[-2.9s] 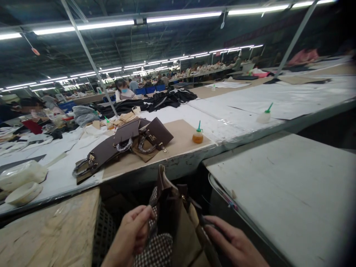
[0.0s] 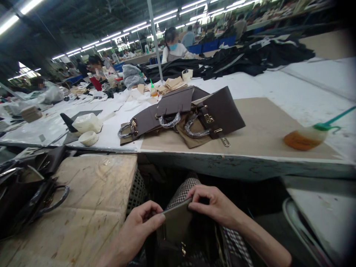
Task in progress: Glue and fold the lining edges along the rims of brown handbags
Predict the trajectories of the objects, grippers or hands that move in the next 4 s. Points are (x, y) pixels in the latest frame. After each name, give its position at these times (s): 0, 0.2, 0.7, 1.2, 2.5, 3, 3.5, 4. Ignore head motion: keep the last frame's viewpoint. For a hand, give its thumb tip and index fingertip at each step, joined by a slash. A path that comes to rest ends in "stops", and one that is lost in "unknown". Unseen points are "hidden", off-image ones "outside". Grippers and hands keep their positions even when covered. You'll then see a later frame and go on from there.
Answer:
brown handbag with olive lining: (182, 237) (187, 237) (187, 236) (193, 235) (193, 240) (202, 252) outside outside
left hand: (165, 213)/(163, 219) (166, 212)/(164, 221) (166, 218)/(168, 205) (190, 205)/(181, 213) (214, 223)/(205, 206) (209, 221)/(216, 216) (185, 246)/(209, 243) (205, 236)/(204, 230)
right hand: (190, 204)/(196, 209) (192, 204)/(197, 209) (191, 202)/(198, 210) (203, 214)/(209, 218) (209, 205)/(221, 212) outside/(251, 244) outside/(262, 254) outside/(256, 255)

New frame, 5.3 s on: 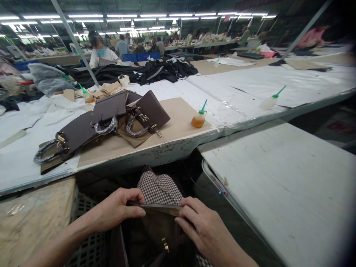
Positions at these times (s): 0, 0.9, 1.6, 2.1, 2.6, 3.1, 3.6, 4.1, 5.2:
left hand: (144, 213)/(142, 211) (145, 212)/(142, 210) (143, 213)/(142, 210) (142, 214)/(140, 212) (144, 215)/(140, 213) (143, 216)/(139, 212) (142, 222)/(151, 193) (155, 207)/(150, 213) (155, 218)/(161, 193)
right hand: (180, 217)/(179, 222) (187, 221)/(180, 224) (186, 228)/(175, 226) (182, 222)/(177, 226) (182, 213)/(181, 198) (177, 211)/(171, 211) (177, 213)/(172, 211) (180, 212)/(176, 213) (166, 227)/(153, 208)

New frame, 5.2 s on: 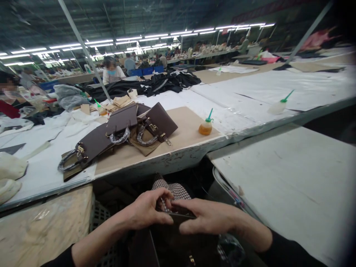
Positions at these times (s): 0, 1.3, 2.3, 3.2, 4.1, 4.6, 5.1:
brown handbag with olive lining: (181, 245) (153, 249) (155, 251) (157, 254) (157, 256) (187, 232) (166, 225)
left hand: (173, 224)/(176, 200) (140, 228)/(135, 220) (140, 215)/(141, 222) (143, 215)/(146, 220) (128, 194)/(130, 194) (155, 227)/(152, 205) (145, 245)/(148, 236)
right hand: (185, 232)/(171, 214) (147, 227)/(152, 227) (152, 230)/(154, 229) (152, 218)/(158, 230) (160, 203)/(158, 212) unknown

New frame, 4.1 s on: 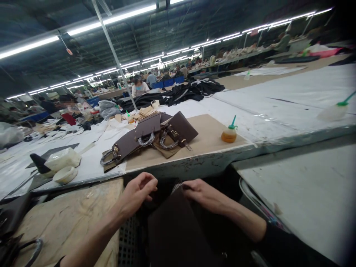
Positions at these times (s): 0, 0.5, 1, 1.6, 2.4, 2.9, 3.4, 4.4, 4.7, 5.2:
brown handbag with olive lining: (179, 234) (206, 221) (186, 218) (173, 221) (168, 214) (168, 216) (169, 219) (176, 216) (178, 215) (177, 218)
left hand: (157, 181)/(157, 183) (177, 212)/(174, 195) (169, 222)/(171, 218) (158, 225)/(158, 220) (151, 211)/(155, 213) (154, 211)/(157, 211) (157, 207)/(153, 212) (166, 205)/(165, 211) (166, 204)/(164, 212) (177, 199)/(172, 206)

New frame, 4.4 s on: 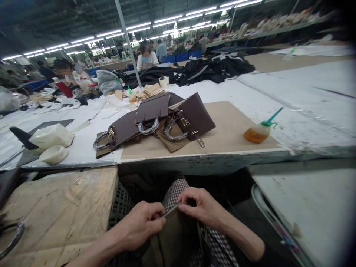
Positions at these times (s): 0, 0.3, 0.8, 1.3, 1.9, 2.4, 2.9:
brown handbag with olive lining: (177, 240) (179, 238) (177, 241) (176, 246) (185, 249) (187, 258) outside
left hand: (165, 222)/(163, 228) (165, 219)/(161, 230) (180, 215)/(172, 220) (159, 225)/(163, 226) (190, 219)/(190, 217) unknown
right hand: (181, 206)/(184, 211) (182, 207)/(186, 211) (183, 207)/(187, 210) (186, 210)/(191, 214) (196, 210)/(198, 200) unknown

